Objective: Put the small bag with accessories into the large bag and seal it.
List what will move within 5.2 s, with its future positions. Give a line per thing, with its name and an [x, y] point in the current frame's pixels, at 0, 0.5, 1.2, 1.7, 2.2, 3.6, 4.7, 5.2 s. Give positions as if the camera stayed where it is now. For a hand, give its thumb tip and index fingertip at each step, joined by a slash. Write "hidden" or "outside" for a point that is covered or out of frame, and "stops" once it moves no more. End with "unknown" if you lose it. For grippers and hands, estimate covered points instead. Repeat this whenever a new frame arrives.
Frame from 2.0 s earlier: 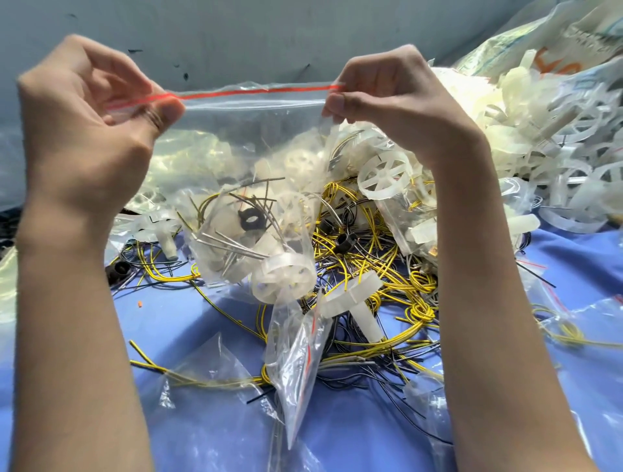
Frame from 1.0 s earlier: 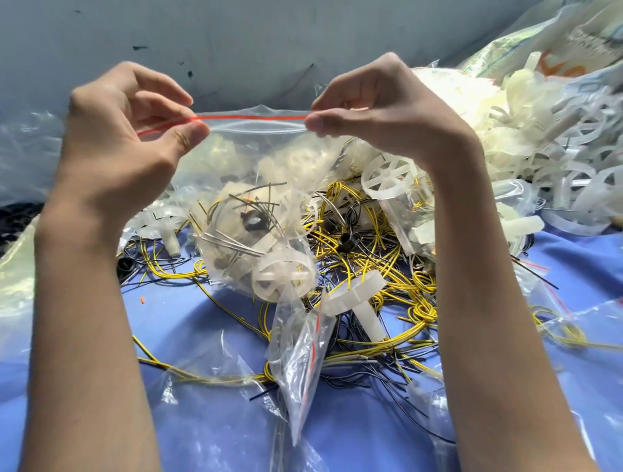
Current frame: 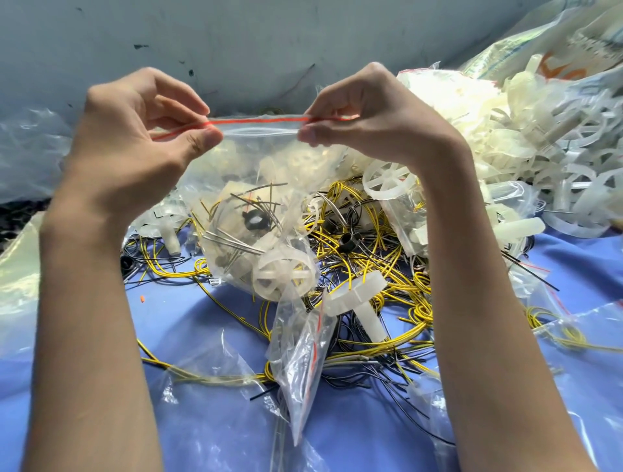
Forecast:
clear zip bag filled with parts: [253, 202] [253, 200] [249, 203] [255, 206] [260, 208] [265, 201] [263, 192] [257, 194]
left hand: [227, 127]/[215, 109] [224, 113]/[199, 102] [236, 121]/[212, 100] [250, 131]/[227, 101] [282, 127]/[268, 99] [252, 127]/[238, 115] [236, 101]/[216, 92] [217, 93]/[193, 86]
right hand: [300, 137]/[300, 137] [290, 124]/[291, 131] [273, 127]/[277, 134] [268, 136]/[263, 147] [280, 137]/[285, 145] [294, 137]/[294, 138] [310, 131]/[311, 135] [314, 129]/[313, 135]

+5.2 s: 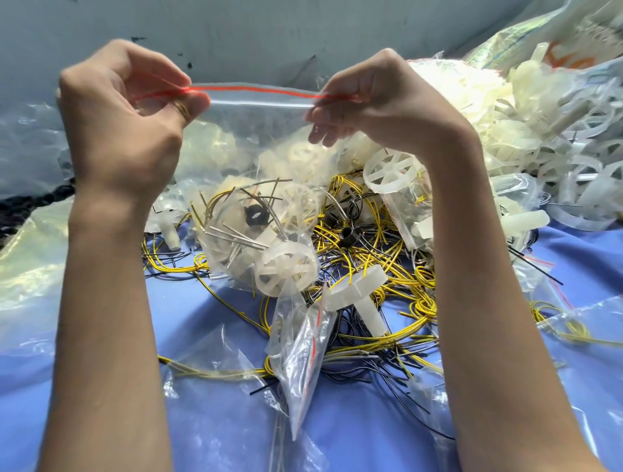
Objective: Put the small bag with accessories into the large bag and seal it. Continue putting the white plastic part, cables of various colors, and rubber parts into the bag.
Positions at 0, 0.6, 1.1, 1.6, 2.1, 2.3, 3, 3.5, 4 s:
clear zip bag filled with parts: [255, 187] [292, 159] [256, 133] [294, 52] [303, 143] stops
clear zip bag with red seal: [33, 277] [33, 277] [33, 277] [33, 277] [33, 277] [33, 277] [53, 271] [145, 179] [231, 251]
left hand: [213, 83]/[187, 76] [270, 170]/[260, 141] [232, 130]/[223, 145] [145, 75]/[166, 83] [152, 92]/[170, 92] [139, 101]/[153, 101] [165, 229]/[140, 242] [158, 157]/[158, 150] [255, 201]/[265, 188]
right hand: [313, 120]/[312, 126] [321, 48]/[308, 69] [266, 133]/[283, 24] [300, 78]/[322, 8] [312, 170]/[330, 107] [319, 169]/[325, 122] [313, 128]/[331, 96] [292, 111]/[294, 119] [274, 160]/[261, 155]

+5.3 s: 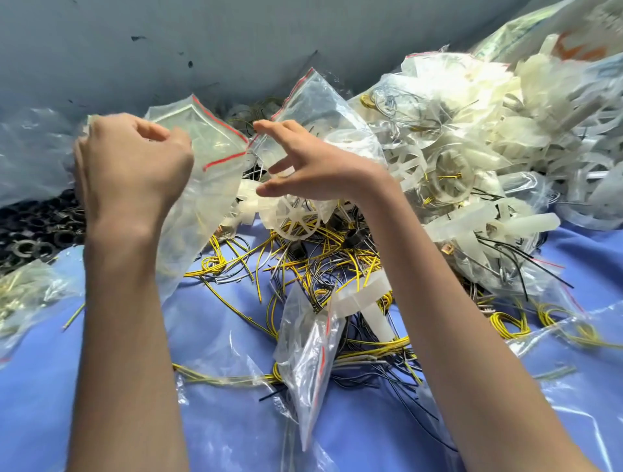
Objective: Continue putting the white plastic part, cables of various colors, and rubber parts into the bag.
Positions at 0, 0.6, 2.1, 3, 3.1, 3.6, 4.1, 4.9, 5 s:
clear zip bag filled with parts: [326, 122] [326, 122] [326, 122] [326, 122] [326, 122] [326, 122] [326, 122] [308, 61] [313, 98]
clear zip bag with red seal: [200, 185] [226, 210] [113, 236] [236, 256] [236, 257] [242, 258] [248, 266] [228, 257] [235, 256]
white plastic spoked wheel: [295, 216] [275, 210] [306, 220] [224, 274] [222, 281] [231, 288] [241, 276] [224, 277] [227, 281]
white plastic wheel with stem: [364, 299] [364, 299] [364, 299] [364, 299] [364, 299] [355, 289] [342, 231] [304, 71] [300, 122]
left hand: [173, 133]/[174, 148] [196, 195]/[225, 180] [251, 185]/[264, 137] [251, 170]/[272, 160] [262, 179]/[276, 174] [241, 205]/[258, 184] [281, 218]/[320, 172] [232, 204]/[263, 190] [243, 209]/[275, 196]
right hand: [254, 189]/[252, 128] [280, 239]/[259, 192] [244, 175]/[261, 175] [294, 228]/[292, 217] [341, 284]/[331, 253] [354, 274]/[346, 272] [342, 198]/[330, 208] [325, 60]/[317, 87] [316, 110]/[314, 122]

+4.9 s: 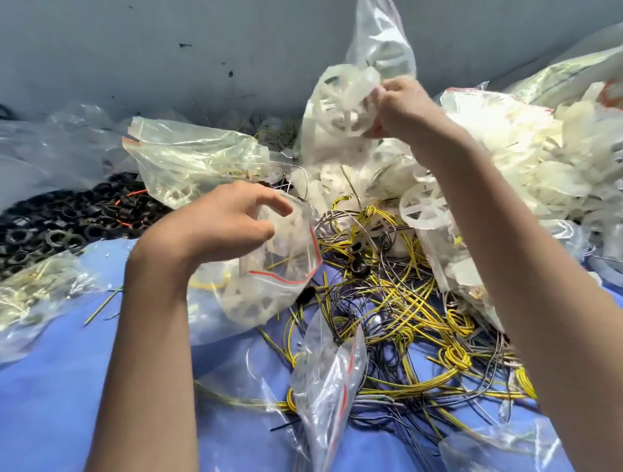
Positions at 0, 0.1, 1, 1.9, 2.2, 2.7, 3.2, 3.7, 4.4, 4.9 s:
clear zip bag filled with parts: [355, 92] [354, 126] [384, 132] stops
clear zip bag with red seal: [255, 277] [261, 277] [278, 259] [303, 256] [317, 283] [322, 279] [317, 294] [248, 292] stops
white plastic spoked wheel: [250, 298] [252, 301] [270, 263] [280, 292] [312, 292] [309, 291] [306, 301] [312, 293] stops
white plastic wheel with stem: [349, 99] [336, 146] [333, 198] [300, 262] [311, 265] [331, 271] hidden hidden hidden hidden
knotted yellow cable bundle: hidden hidden [411, 300] [411, 300] [411, 300] [418, 275] [432, 255] [450, 220] [462, 191] [417, 163]
left hand: [265, 224]/[297, 213] [275, 230]/[307, 220] [323, 201]/[332, 153] [310, 187]/[300, 155] [366, 197]/[368, 173] [371, 200]/[375, 184] [404, 234]/[399, 233] [418, 213]/[390, 205] [471, 213]/[432, 235] [404, 161]/[400, 195]
right hand: [371, 91]/[358, 116] [353, 136]/[349, 147] [355, 197]/[358, 208] [400, 269]/[398, 265] [402, 312]/[418, 298] [418, 273]/[423, 272] [401, 230]/[416, 247] [426, 155]/[412, 157] [463, 114]/[462, 113] [430, 114]/[407, 143]

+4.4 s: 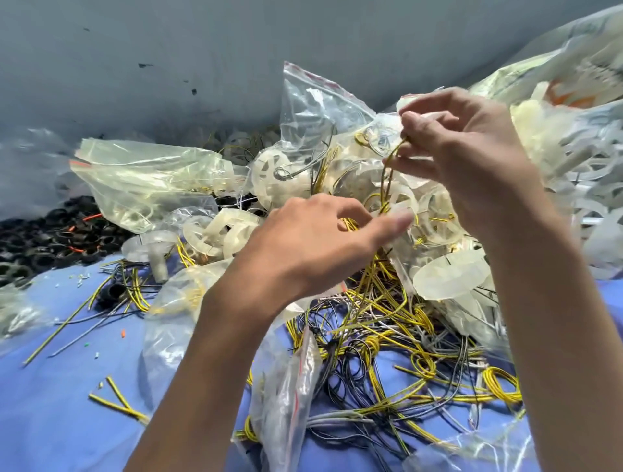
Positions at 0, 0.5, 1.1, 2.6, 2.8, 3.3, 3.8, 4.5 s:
clear zip bag with red seal: [185, 311] [185, 311] [185, 311] [274, 302] [279, 300] [289, 287] [296, 276] [258, 223]
white plastic spoked wheel: [263, 308] [263, 308] [263, 308] [261, 316] [267, 308] [265, 307] [272, 302] [239, 274]
white plastic wheel with stem: hidden hidden [272, 284] hidden [291, 290] [293, 293] [305, 300] [270, 262]
knotted yellow cable bundle: [385, 190] [339, 164] [283, 123] [330, 236] [323, 229] [301, 254] [273, 287] [239, 267]
left hand: [409, 213]/[382, 238] [345, 165]/[345, 199] [273, 116]/[283, 131] [282, 238]/[305, 232] [297, 213]/[308, 209] [307, 176]/[342, 150] [299, 172]/[334, 140] [184, 124]/[221, 131]
right hand: [400, 115]/[398, 113] [361, 116]/[351, 147] [336, 159]/[319, 104] [355, 206]/[332, 208] [334, 209]/[308, 217] [304, 232]/[304, 245] [312, 241]/[300, 250] [362, 167]/[323, 172]

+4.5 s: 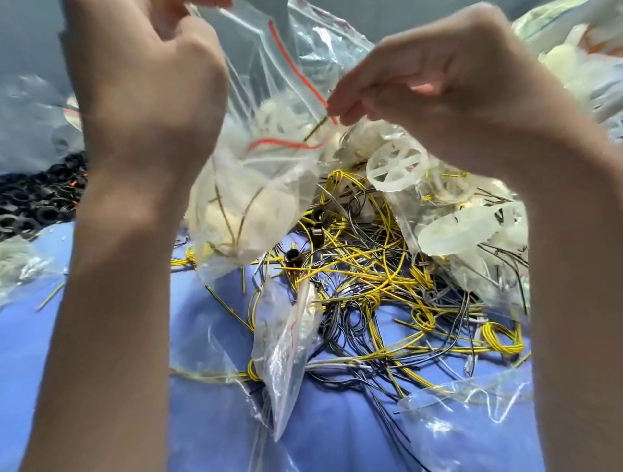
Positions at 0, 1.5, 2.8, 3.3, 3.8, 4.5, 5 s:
clear zip bag with red seal: [258, 165] [226, 214] [284, 209] stops
white plastic spoked wheel: [238, 219] [225, 229] [256, 251] [256, 251] [256, 251] hidden hidden
white plastic wheel with stem: [271, 206] hidden [286, 231] [286, 231] [286, 231] hidden hidden
knotted yellow cable bundle: [238, 209] [223, 229] [259, 238] stops
grey cable bundle: hidden hidden hidden hidden [444, 297] [390, 165] [401, 117]
left hand: [175, 50]/[217, 64] [312, 152]/[322, 100] [428, 308]/[438, 291] [425, 293]/[425, 287] [441, 276]/[429, 277] [384, 150]/[392, 161] [396, 138]/[406, 132]
right hand: [370, 103]/[328, 109] [365, 147]/[351, 147] [469, 157]/[419, 142] [444, 162]/[402, 148] [434, 167]/[398, 151] [424, 181]/[363, 153] [400, 88]/[399, 125]

